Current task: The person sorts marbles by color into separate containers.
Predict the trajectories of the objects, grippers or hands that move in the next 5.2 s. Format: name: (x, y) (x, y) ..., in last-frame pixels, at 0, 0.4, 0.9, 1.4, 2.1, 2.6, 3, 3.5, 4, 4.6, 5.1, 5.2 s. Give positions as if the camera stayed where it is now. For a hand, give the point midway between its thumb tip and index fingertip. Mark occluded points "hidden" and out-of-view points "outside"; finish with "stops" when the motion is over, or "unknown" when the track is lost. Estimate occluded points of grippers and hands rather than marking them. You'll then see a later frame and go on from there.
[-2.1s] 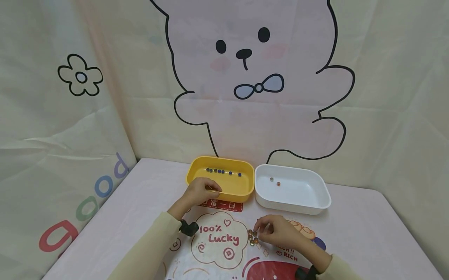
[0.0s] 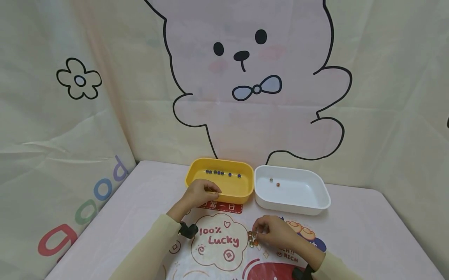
clear greenish glass marble: (255, 234) (256, 233) (259, 223) (265, 210) (278, 191) (282, 186) (283, 186) (284, 188) (283, 188) (286, 182) stops
right hand: (258, 237) (260, 234) (262, 224) (269, 213) (282, 194) (286, 188) (287, 187) (288, 191) (288, 190) (288, 185) (291, 186) (292, 187)

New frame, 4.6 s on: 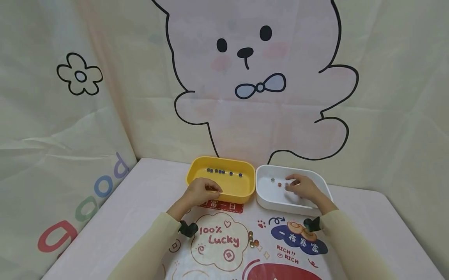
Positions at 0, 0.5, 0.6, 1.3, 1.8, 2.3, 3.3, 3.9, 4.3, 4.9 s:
right hand: (290, 185) (293, 187) (294, 187) (289, 195) (278, 206) (270, 219) (260, 242) (257, 245) stops

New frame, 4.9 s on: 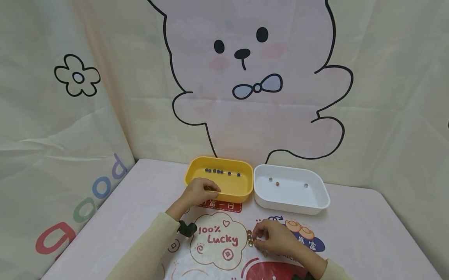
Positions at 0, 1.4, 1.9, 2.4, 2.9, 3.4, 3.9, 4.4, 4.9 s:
orange glass marble: (254, 240) (266, 214) (277, 192) (283, 183) (282, 183) (281, 187) (282, 189) (282, 185) (279, 181)
right hand: (256, 244) (269, 216) (281, 195) (287, 185) (287, 184) (286, 189) (286, 191) (286, 190) (285, 183)

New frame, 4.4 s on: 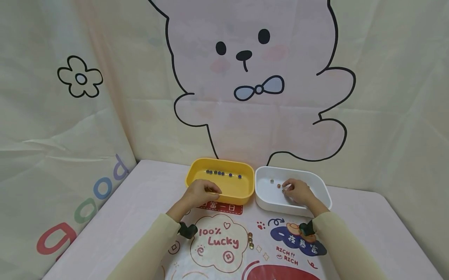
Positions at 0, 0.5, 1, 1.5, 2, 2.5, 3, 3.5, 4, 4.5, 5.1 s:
right hand: (288, 192) (287, 185) (290, 188) (289, 195) (278, 210) (263, 227) (255, 243) (254, 249) (254, 251) (254, 251) (256, 243)

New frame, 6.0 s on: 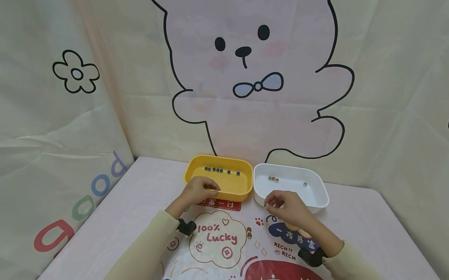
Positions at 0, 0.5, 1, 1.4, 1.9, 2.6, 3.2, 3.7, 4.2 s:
yellow-green glass marble: (266, 206) (277, 190) (279, 184) (280, 183) (280, 185) (280, 189) (280, 189) (289, 185) (289, 185)
right hand: (269, 208) (281, 192) (283, 186) (283, 183) (283, 187) (283, 190) (283, 189) (286, 188) (284, 192)

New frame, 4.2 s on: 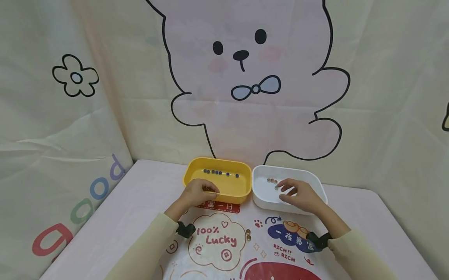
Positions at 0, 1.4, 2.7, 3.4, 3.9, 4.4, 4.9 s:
amber glass marble: (248, 232) (248, 232) (248, 230) (249, 230) (251, 223) (255, 214) (261, 206)
right hand: (283, 193) (254, 225) (250, 233) (251, 231) (253, 225) (257, 216) (264, 208)

